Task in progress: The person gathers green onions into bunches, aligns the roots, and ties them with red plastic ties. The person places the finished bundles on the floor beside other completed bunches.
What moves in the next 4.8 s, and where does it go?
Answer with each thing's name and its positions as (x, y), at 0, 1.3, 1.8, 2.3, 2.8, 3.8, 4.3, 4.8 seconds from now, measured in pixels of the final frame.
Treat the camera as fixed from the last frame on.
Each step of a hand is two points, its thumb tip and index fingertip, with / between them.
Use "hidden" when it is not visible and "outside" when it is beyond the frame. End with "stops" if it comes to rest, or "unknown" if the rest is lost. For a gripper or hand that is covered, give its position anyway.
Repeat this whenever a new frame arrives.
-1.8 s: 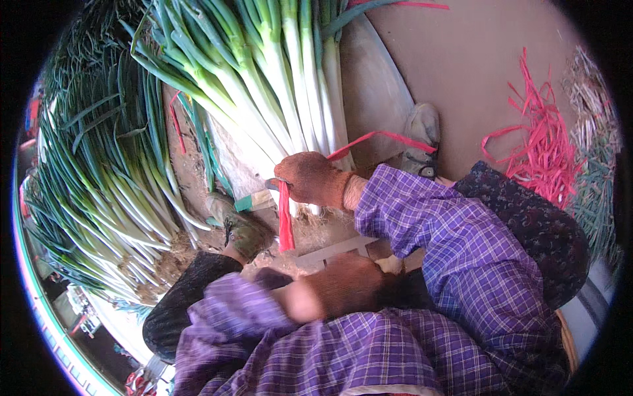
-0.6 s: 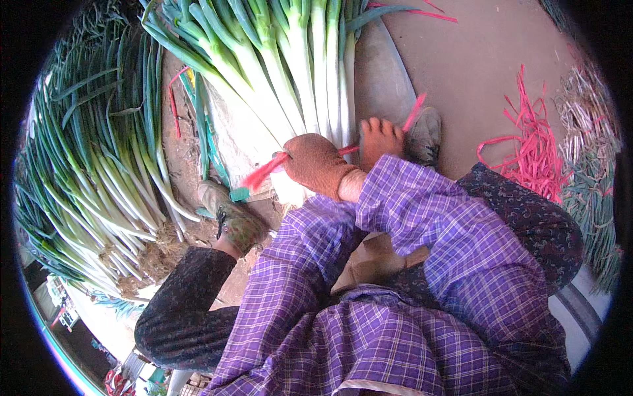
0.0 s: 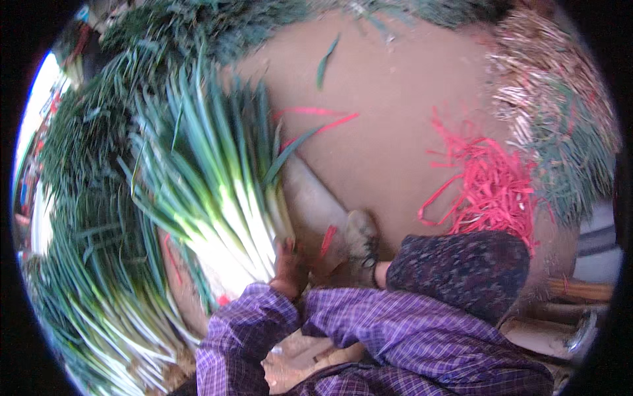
red plastic tie: (327, 241) (261, 289) (257, 291) (265, 289) (263, 291) (264, 233) (267, 240) (275, 283)
left hand: (312, 267)/(310, 252) (250, 295)/(262, 298) (276, 302)/(277, 292) (278, 298)/(272, 283) (276, 290)/(274, 288) (289, 253)/(283, 249) (280, 272)/(274, 273) (263, 289)/(268, 293)
right hand: (255, 305)/(258, 302) (272, 287)/(268, 274) (268, 286)/(262, 273) (259, 277)/(265, 272) (272, 279)/(269, 271) (277, 242)/(273, 247) (274, 254)/(270, 254) (267, 264)/(262, 267)

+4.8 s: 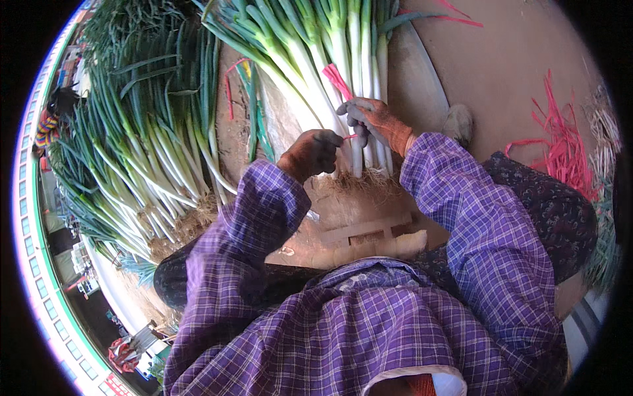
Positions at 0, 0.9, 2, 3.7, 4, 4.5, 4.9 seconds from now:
left hand: (332, 139)/(336, 145) (343, 135)/(343, 142) (325, 90)/(335, 77) (351, 133)/(352, 127) (349, 125)/(343, 121) (328, 111)/(326, 107) (395, 183)/(402, 172)
right hand: (348, 112)/(340, 114) (353, 111)/(346, 116) (340, 133)/(341, 132) (358, 128)/(356, 119) (365, 129)/(364, 121) (389, 90)/(390, 83) (347, 28)/(365, 25)

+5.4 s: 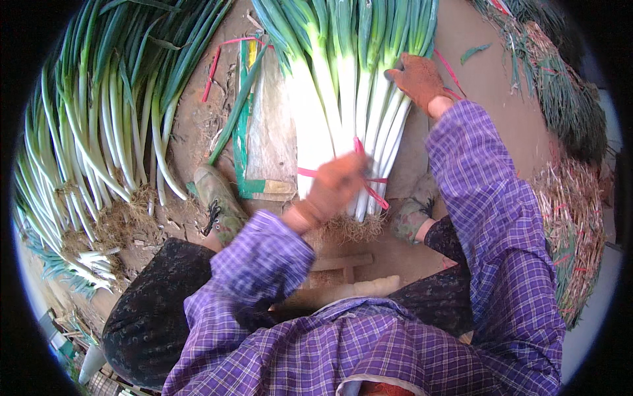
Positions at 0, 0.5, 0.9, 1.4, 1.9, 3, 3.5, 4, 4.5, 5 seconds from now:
bundle of green onions: (354, 69) (353, 82) (360, 77) (359, 69) (350, 64) (363, 58) stops
loose green onion leaf: (238, 107) (238, 107) (238, 107) (238, 107) (219, 86) hidden hidden hidden hidden hidden
left hand: (361, 177)/(367, 162) (301, 66)/(299, 68) (323, 74)/(301, 53) (338, 83)/(325, 60) (206, 109)/(207, 103) unknown
right hand: (391, 69)/(403, 66) (316, 61)/(313, 51) (338, 70)/(341, 61) (303, 54)/(295, 46) (301, 50)/(300, 45) (327, 142)/(328, 138) (443, 72)/(444, 63) (402, 113)/(404, 109) (412, 124)/(413, 122) (449, 149)/(440, 155)

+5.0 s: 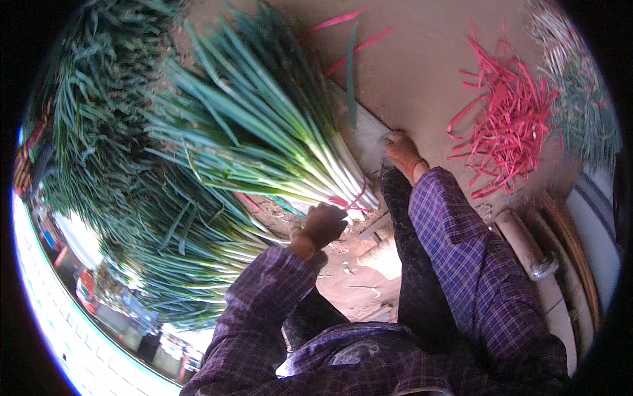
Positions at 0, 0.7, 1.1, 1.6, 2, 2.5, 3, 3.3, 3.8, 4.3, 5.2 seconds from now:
bundle of green onions: (267, 134) (288, 136) (283, 129) (284, 154) (284, 147) (280, 138) (269, 144) (268, 158) (262, 151) (267, 141) (233, 121)
red plastic tie: (242, 198) (242, 198) (242, 198) (242, 198) (242, 198) (242, 198) (242, 198) (242, 198) (242, 198) (319, 66) (306, 138)
left hand: (341, 220)/(340, 214) (316, 107)/(311, 104) (318, 105)/(315, 103) (295, 104)/(293, 97) (291, 100)/(296, 95) (297, 110)/(300, 101) (294, 91)/(293, 86) (261, 98)/(268, 93) (273, 99)/(274, 92) (286, 101)/(287, 95) (297, 109)/(300, 107)
right hand: (383, 141)/(383, 141) (344, 149)/(342, 145) (334, 131)/(335, 129) (314, 143)/(319, 144) (316, 141)/(316, 143) (319, 127)/(319, 123) (311, 139)/(311, 143) (301, 140)/(303, 140) (321, 114)/(326, 112) (317, 68)/(317, 65) (277, 163)/(277, 161)

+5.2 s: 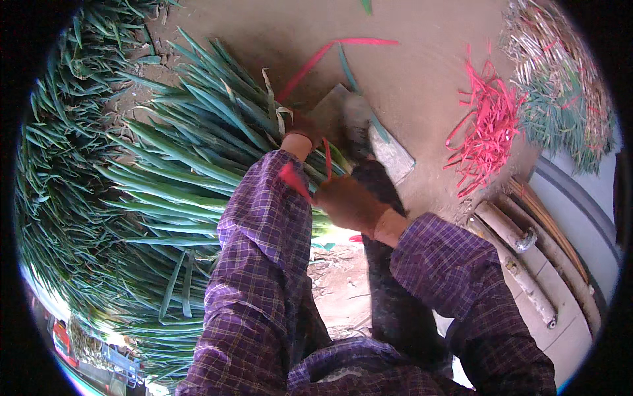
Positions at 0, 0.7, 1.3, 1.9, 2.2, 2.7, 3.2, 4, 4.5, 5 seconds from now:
bundle of green onions: (232, 153) (227, 172) (221, 259) (288, 192) (296, 172) (289, 185) (299, 177) (296, 176) (280, 170) (280, 170)
red plastic tie: (327, 168) (332, 177) (233, 241) (233, 241) (233, 241) (233, 241) (247, 221) (250, 249) (256, 266) (276, 249)
left hand: (313, 136)/(311, 132) (228, 91)/(223, 68) (288, 250)/(291, 250) (279, 193)/(285, 186) (283, 190)/(285, 189) (283, 200)/(281, 204) (253, 212)/(250, 210) (272, 235)/(280, 236) (287, 253)/(293, 255) (306, 286)/(306, 281)
right hand: (328, 208)/(325, 204) (335, 215)/(334, 211) (248, 263)/(243, 262) (259, 203)/(254, 196) (245, 236)/(243, 235) (256, 185)/(250, 178) (259, 185)/(257, 175) (263, 187)/(263, 176) (274, 244)/(281, 238) (280, 259)/(291, 270)

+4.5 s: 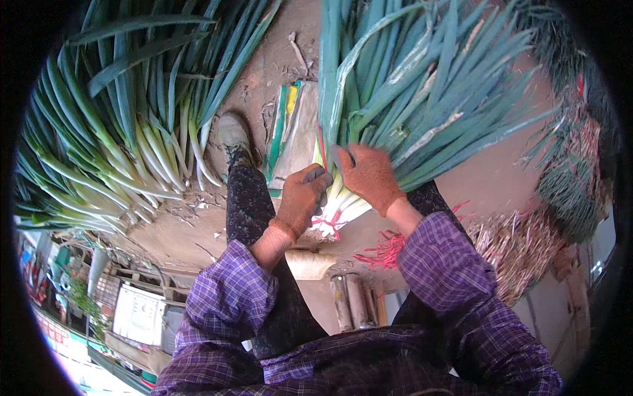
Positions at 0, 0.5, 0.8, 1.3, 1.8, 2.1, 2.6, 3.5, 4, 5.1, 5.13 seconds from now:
red plastic tie: (322, 153) (338, 162) (326, 159) (455, 163) (469, 201) (470, 205) (434, 201) (419, 183) (393, 150) (446, 185) (447, 181)
left hand: (331, 175)/(330, 183) (325, 229)/(327, 223) (442, 207)/(450, 199) (425, 152)/(425, 148) (443, 197)/(442, 196) (443, 196)/(439, 195) (415, 192)/(414, 190) (404, 172)/(407, 173) (405, 150)/(410, 154) (433, 178)/(430, 175) (435, 178)/(432, 175)
right hand: (333, 153)/(337, 155) (312, 170)/(298, 191) (336, 171)/(322, 181) (350, 205)/(337, 208) (299, 136)/(288, 135) (340, 163)/(329, 170) (333, 150)/(325, 156) (354, 132)/(342, 132) (328, 81)/(318, 78) (354, 117)/(342, 115) (359, 118)/(347, 114)

